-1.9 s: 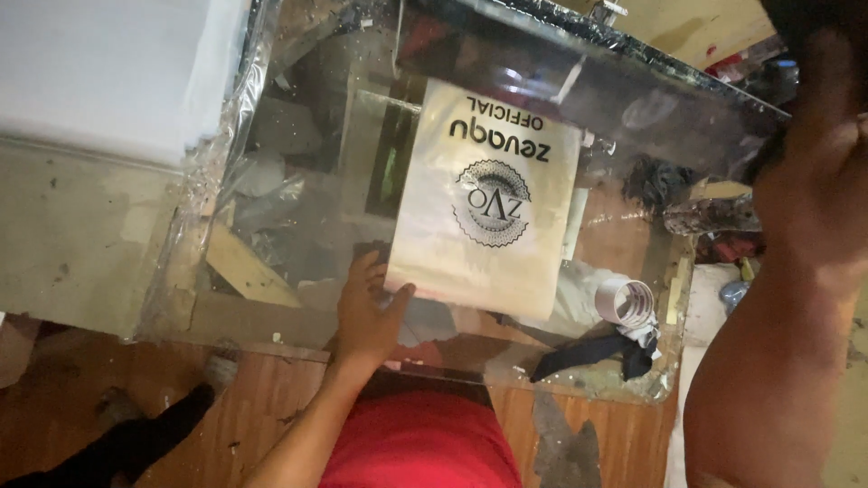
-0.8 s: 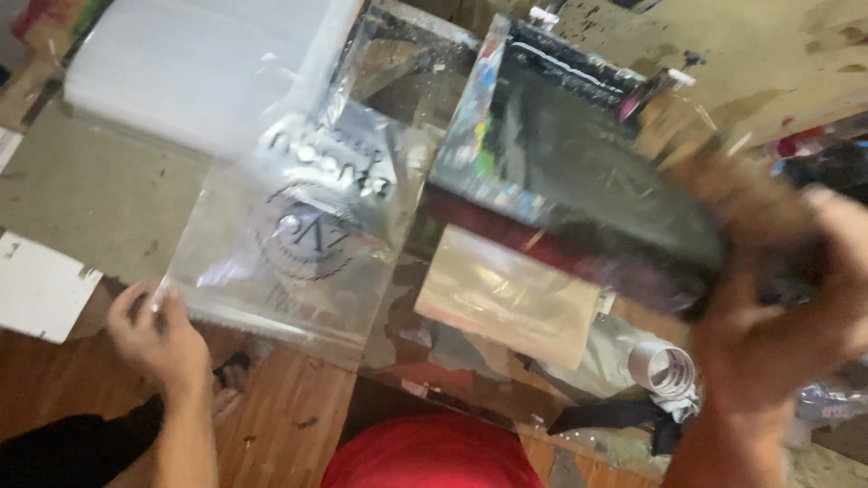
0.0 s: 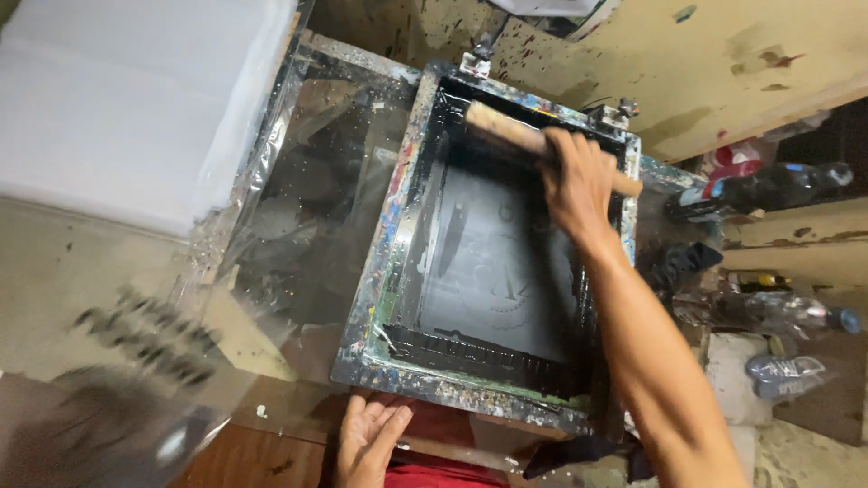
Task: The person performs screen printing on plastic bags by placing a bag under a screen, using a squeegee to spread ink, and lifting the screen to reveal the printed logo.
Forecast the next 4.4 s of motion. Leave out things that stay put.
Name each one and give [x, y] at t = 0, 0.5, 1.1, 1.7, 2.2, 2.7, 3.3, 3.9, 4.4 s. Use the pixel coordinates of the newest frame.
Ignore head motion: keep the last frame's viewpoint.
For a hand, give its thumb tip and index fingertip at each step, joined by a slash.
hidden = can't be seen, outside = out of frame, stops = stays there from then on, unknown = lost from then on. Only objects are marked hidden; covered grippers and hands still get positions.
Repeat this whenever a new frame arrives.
paint-stained screen printing frame: [499, 251] [498, 243] [496, 233] [495, 253] [542, 241] [558, 220] [574, 200] [547, 236] [516, 251]
wooden squeegee: [549, 149] [519, 285] [508, 314] [537, 217] [705, 259] [747, 222] [792, 183] [760, 230] [570, 355]
clear plastic bag: [470, 347] [470, 347] [470, 347] [470, 347] [470, 347] [484, 298] [484, 306] [405, 315] [266, 306]
left hand: [402, 414]/[366, 413] [401, 403]/[370, 417] [400, 388]/[381, 390] [404, 414]/[386, 400] [414, 392]/[390, 350] [389, 364]/[391, 363] [399, 363]/[399, 360] [266, 376]/[243, 371] [397, 448]/[355, 404]
right hand: [542, 170]/[545, 142] [516, 292]/[511, 266] [492, 319]/[496, 289] [532, 236]/[533, 205] [735, 314]/[791, 286] unknown

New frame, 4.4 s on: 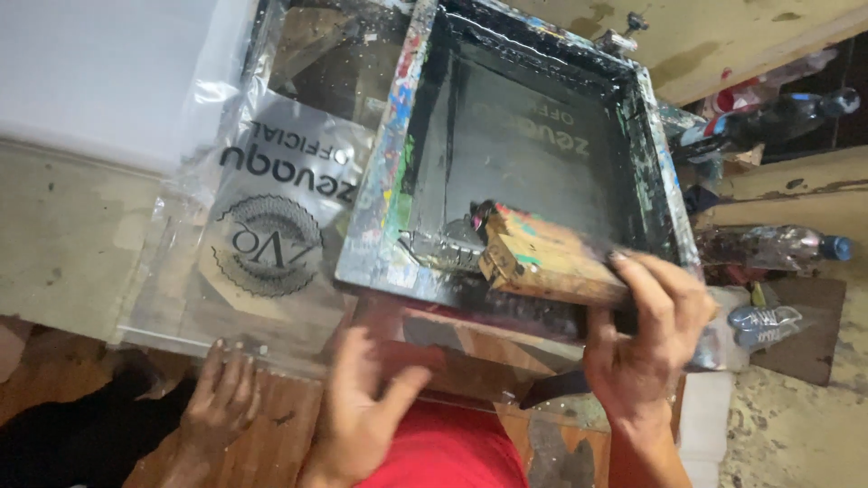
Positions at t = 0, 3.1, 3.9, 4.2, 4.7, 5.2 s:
paint-stained screen printing frame: [522, 163] hidden [499, 182] stops
wooden squeegee: [576, 264] hidden [569, 79] [546, 76] [504, 285] [516, 182]
clear plastic bag: hidden [299, 236] [282, 205] [282, 205] [282, 205] hidden
left hand: [404, 371]/[359, 333] [161, 304]/[128, 290] [418, 343]/[386, 358] [418, 347]/[401, 355] [406, 327]/[393, 339] [409, 327]/[401, 327]

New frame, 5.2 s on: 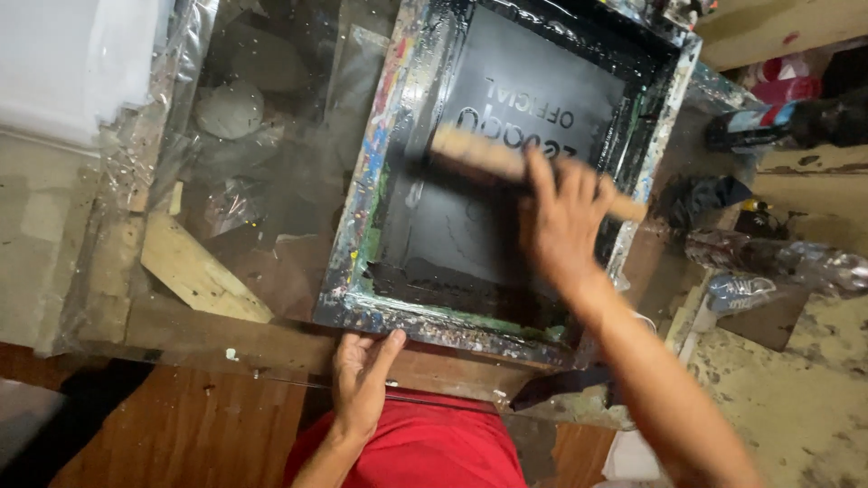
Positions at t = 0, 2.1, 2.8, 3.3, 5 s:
paint-stained screen printing frame: [513, 163] hidden [520, 177] [515, 163] [724, 86]
wooden squeegee: [536, 174] hidden [530, 308] [528, 219] outside
clear plastic bag: hidden [178, 250] outside hidden hidden
clear plastic bag: hidden [481, 257] hidden hidden [507, 219]
left hand: [397, 335]/[388, 332] outside [393, 348]/[366, 359] [395, 339]/[384, 339] [411, 315]/[397, 296]

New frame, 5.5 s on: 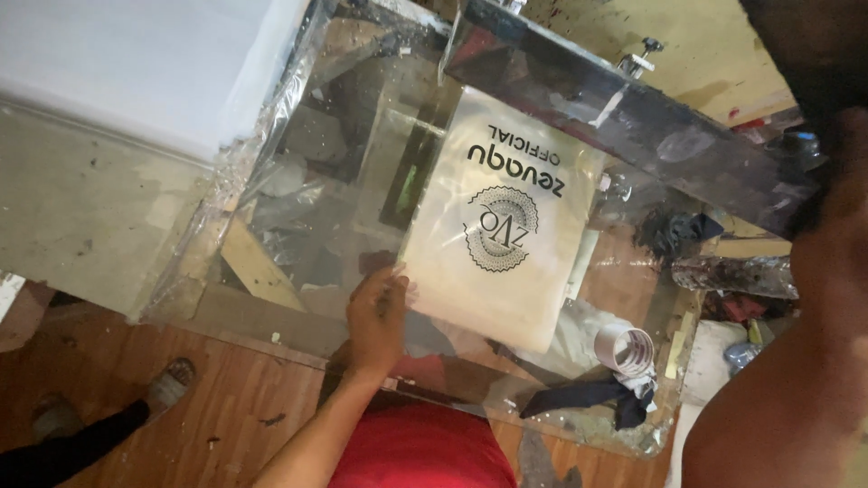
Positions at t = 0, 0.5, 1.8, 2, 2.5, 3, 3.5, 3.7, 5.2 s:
paint-stained screen printing frame: [636, 110] [628, 120] [592, 126] [591, 116] [583, 130] [545, 184] [515, 191] [519, 195] [527, 168]
wooden squeegee: [837, 57] [815, 63] [865, 140] [867, 144] [817, 154] [591, 254] [565, 88] [550, 156] [558, 248]
clear plastic bag: [499, 220] [496, 237] [138, 353] hidden hidden hidden hidden hidden hidden
left hand: [400, 281]/[403, 269] [402, 281]/[402, 270] [466, 315]/[476, 281] [464, 315]/[477, 284] [477, 336]/[482, 286] [428, 358]/[396, 359] [418, 350]/[386, 355] [419, 347]/[393, 352] [442, 349]/[424, 335]

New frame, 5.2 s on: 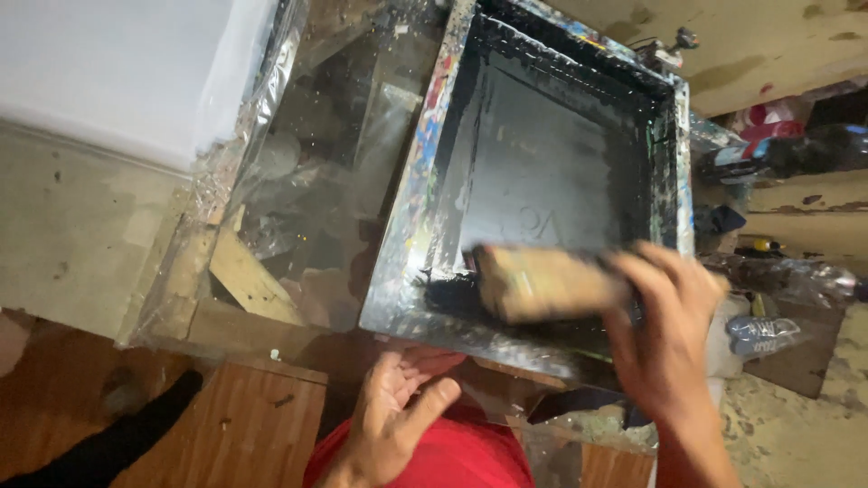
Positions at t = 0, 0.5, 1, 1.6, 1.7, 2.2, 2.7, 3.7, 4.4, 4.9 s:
paint-stained screen printing frame: [542, 190] [648, 130] [634, 159] [613, 205] [590, 201] [530, 195] [526, 193] [635, 187] [664, 150] [647, 181]
wooden squeegee: [576, 282] outside [808, 194] [678, 301] [634, 309] [527, 302] [548, 171] [815, 226] outside outside
clear plastic bag: hidden [516, 254] [494, 258] [282, 246] [282, 246] [282, 246] hidden hidden hidden hidden
clear plastic bag: hidden hidden hidden [518, 358] [518, 358] [518, 358] [518, 358] [518, 358] [507, 263] [247, 231]
left hand: [450, 387]/[430, 366] [424, 319]/[396, 283] [370, 293]/[369, 288] [298, 363]/[260, 327] [424, 385]/[394, 325] [423, 348]/[402, 359] [430, 351]/[414, 351] [473, 344]/[449, 289] [386, 300]/[394, 290] [72, 326]/[69, 322]
right hand: [609, 293]/[617, 255] outside/[860, 266] unknown

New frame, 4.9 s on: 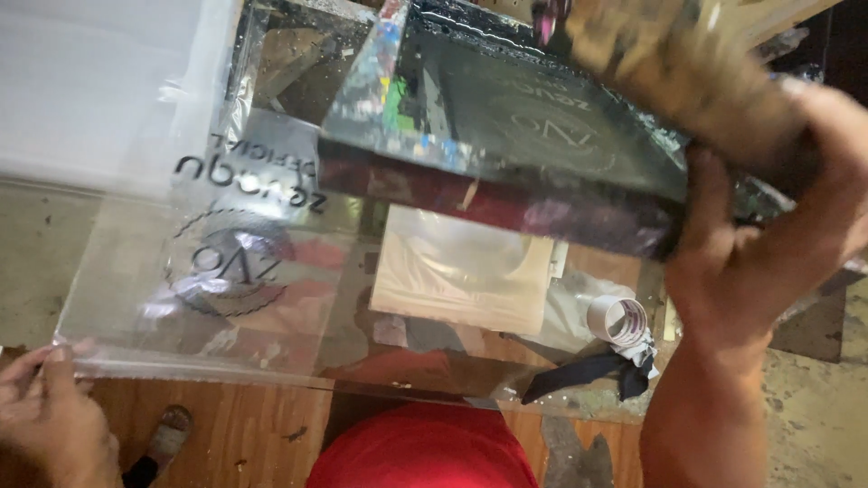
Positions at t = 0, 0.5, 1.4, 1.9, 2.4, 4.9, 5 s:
paint-stained screen printing frame: [522, 122] [490, 163] [482, 184] [486, 177] [477, 172] hidden [514, 138]
wooden squeegee: [692, 88] [547, 275] [505, 113] [493, 272] [498, 164] hidden [654, 155]
clear plastic bag: [224, 251] [207, 271] [207, 271] hidden hidden hidden hidden
clear plastic bag: [464, 267] hidden hidden hidden hidden [213, 239] [208, 245]
left hand: [62, 355]/[58, 351] [410, 367]/[361, 348] [415, 350]/[392, 360] [405, 331]/[389, 347] [406, 327]/[394, 350] [67, 320]/[41, 329] [56, 344]/[53, 358]
right hand: [715, 144]/[794, 99] [575, 294]/[580, 275] [504, 134]/[495, 105] [480, 289]/[480, 248] [490, 185]/[490, 139] unknown

